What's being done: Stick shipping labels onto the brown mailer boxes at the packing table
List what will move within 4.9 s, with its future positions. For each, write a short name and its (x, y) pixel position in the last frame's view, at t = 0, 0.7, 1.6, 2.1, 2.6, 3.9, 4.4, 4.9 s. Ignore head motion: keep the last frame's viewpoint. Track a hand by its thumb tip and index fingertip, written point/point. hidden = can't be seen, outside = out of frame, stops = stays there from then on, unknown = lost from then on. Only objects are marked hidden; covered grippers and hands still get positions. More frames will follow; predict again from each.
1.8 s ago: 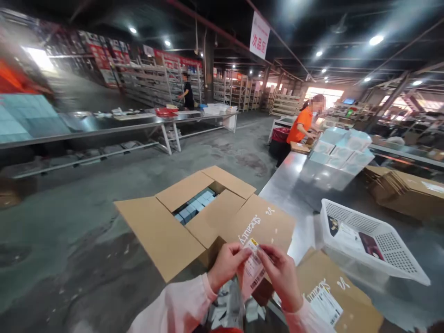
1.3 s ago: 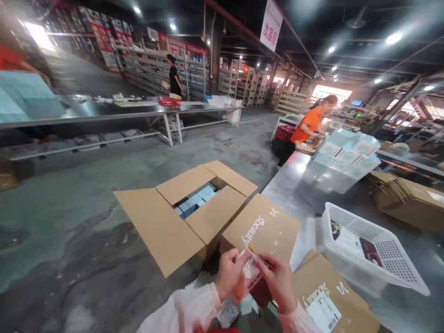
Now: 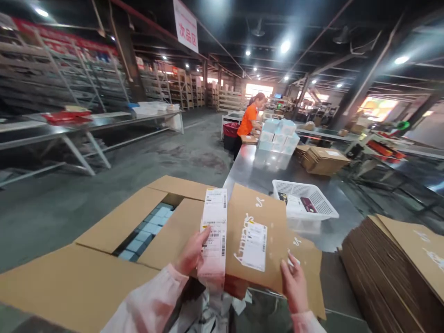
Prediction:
strip of shipping labels: (214, 239) (222, 275) (193, 301) (205, 241) (232, 270) (186, 285) (208, 234) (237, 278)
flat brown mailer box with script logo: (255, 239) (282, 269) (282, 269) (282, 269) hidden hidden hidden hidden
flat brown mailer box with script logo: hidden (222, 231) (222, 231) (228, 236) (290, 267) (290, 267) (290, 267) hidden
flat brown mailer box with script logo: hidden hidden hidden hidden (218, 236) (218, 236) (238, 234) (286, 262)
left hand: (213, 227)/(217, 233) (217, 263)/(216, 267) (185, 324)/(195, 323) (210, 228)/(209, 227) (224, 273)/(228, 263) (183, 286)/(190, 292) (212, 223)/(214, 229) (228, 278)/(232, 266)
right hand: (285, 263)/(285, 254) (216, 271)/(217, 264) (211, 247)/(212, 229) (241, 252)/(250, 247) (269, 285)/(271, 267) (207, 283)/(201, 264) (259, 254)/(265, 247) (240, 278)/(238, 266)

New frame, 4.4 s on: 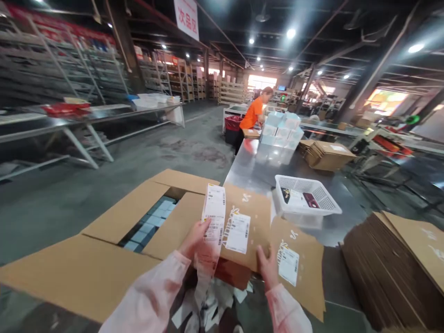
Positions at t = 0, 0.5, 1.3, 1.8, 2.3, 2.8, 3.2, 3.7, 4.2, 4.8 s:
strip of shipping labels: (212, 228) (240, 271) (215, 269) (219, 263) (190, 273) (213, 232) (235, 267) (219, 276) (212, 286) (204, 251)
flat brown mailer box with script logo: (241, 228) (289, 257) (289, 257) (289, 257) (289, 257) (289, 257) hidden hidden hidden hidden
flat brown mailer box with script logo: hidden (220, 227) (220, 227) (220, 227) (220, 227) (252, 227) (289, 257) stops
flat brown mailer box with script logo: hidden hidden hidden hidden hidden hidden (220, 229) (220, 229) (220, 229) (228, 236)
left hand: (215, 217)/(217, 222) (232, 272)/(235, 260) (215, 252)/(213, 258) (223, 259)/(225, 259) (192, 255)/(196, 261) (213, 220)/(217, 225) (228, 266)/(230, 263) (219, 256)/(209, 271) (209, 304)/(215, 305) (211, 224)/(209, 227)
right hand: (261, 247)/(268, 240) (244, 271)/(241, 260) (212, 252)/(215, 252) (224, 219)/(227, 221) (214, 279)/(207, 267) (276, 255)/(283, 246) (253, 272)/(251, 256) (220, 257)/(222, 256) (225, 218)/(231, 211) (241, 247)/(251, 243)

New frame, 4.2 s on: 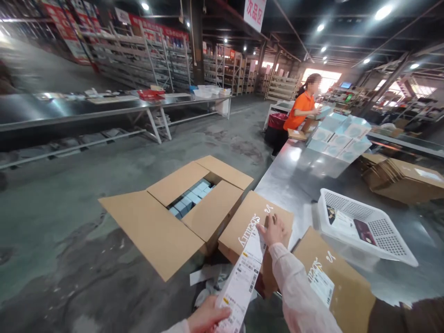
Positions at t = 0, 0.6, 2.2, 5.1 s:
strip of shipping labels: (240, 285) (238, 248) (245, 278) (241, 278)
flat brown mailer box with script logo: (255, 231) (264, 242) (328, 284) hidden
left hand: (237, 303)/(240, 305) (250, 223)/(246, 225) (255, 267)/(252, 263) (251, 261)/(245, 265)
right hand: (261, 221)/(267, 215) (274, 258)/(283, 257) (257, 240)/(257, 242) (249, 248)/(253, 253)

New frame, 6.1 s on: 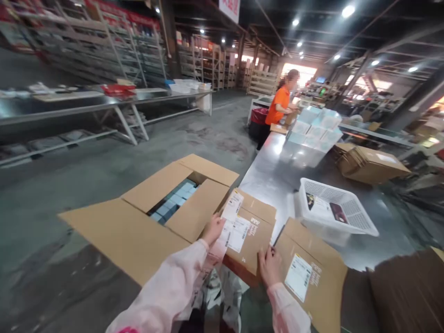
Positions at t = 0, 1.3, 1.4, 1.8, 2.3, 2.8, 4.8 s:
strip of shipping labels: (223, 229) (226, 261) (222, 266) (203, 265) (230, 225) (253, 264) (237, 235)
flat brown mailer box with block print: (246, 231) (309, 264) (309, 264) (309, 264) (309, 264) hidden hidden
flat brown mailer box with block print: hidden (239, 224) (239, 224) (239, 224) (259, 230) (316, 280) hidden
flat brown mailer box with block print: hidden hidden hidden hidden hidden (241, 229) (302, 256)
left hand: (230, 217)/(228, 225) (229, 262)/(230, 259) (224, 272)/(226, 270) (208, 248)/(212, 255) (234, 221)/(235, 225) (249, 269)/(250, 261) (240, 230)/(237, 233)
right hand: (261, 247)/(266, 244) (242, 219)/(243, 222) (242, 215)/(246, 214) (223, 270)/(217, 254) (277, 255)/(278, 250) (269, 273)/(269, 258) (341, 282)/(339, 280)

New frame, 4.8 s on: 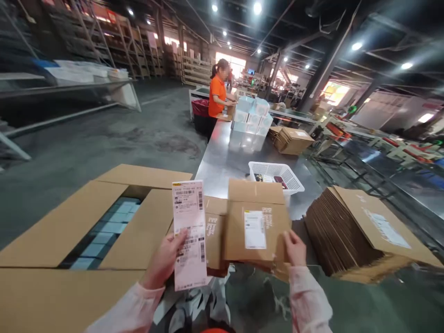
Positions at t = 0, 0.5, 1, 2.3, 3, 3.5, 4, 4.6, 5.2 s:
strip of shipping labels: (189, 235) (198, 262) (191, 265) (189, 228) (193, 262) (188, 259) (162, 254) (188, 233) (193, 266)
flat brown mailer box with block print: (256, 225) (261, 236) (261, 236) (261, 236) hidden hidden hidden hidden hidden
flat brown mailer box with block print: (214, 231) (214, 231) (214, 231) (227, 216) (265, 226) (265, 226) (265, 226) (265, 226) hidden
flat brown mailer box with block print: hidden hidden hidden hidden (197, 225) (197, 225) (197, 225) (238, 215) (260, 228)
left hand: (190, 229)/(191, 232) (194, 244)/(194, 239) (190, 243)/(181, 259) (182, 224)/(187, 227) (192, 247)/(196, 249) (183, 264)/(183, 270) (157, 248)/(165, 249) (179, 231)/(187, 234) (186, 259)/(195, 251)
right hand: (283, 231)/(283, 229) (192, 264)/(194, 257) (191, 243)/(192, 244) (248, 228)/(253, 222) (193, 254)/(195, 247) (199, 215)/(202, 214) (192, 266)/(186, 254) (261, 226)/(267, 219) (192, 265)/(192, 265)

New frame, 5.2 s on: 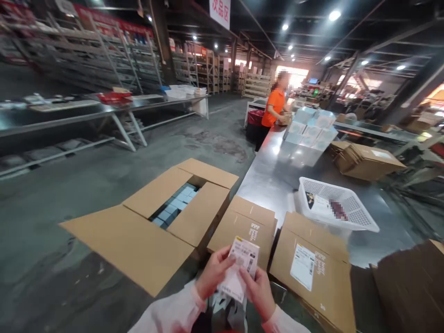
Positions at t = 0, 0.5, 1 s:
strip of shipping labels: (239, 268) (231, 269) (201, 308)
left hand: (237, 258)/(242, 254) (229, 247)/(230, 258) (197, 288)/(197, 308)
right hand: (239, 266)/(236, 266) (236, 242)/(238, 245) (229, 234)/(238, 220)

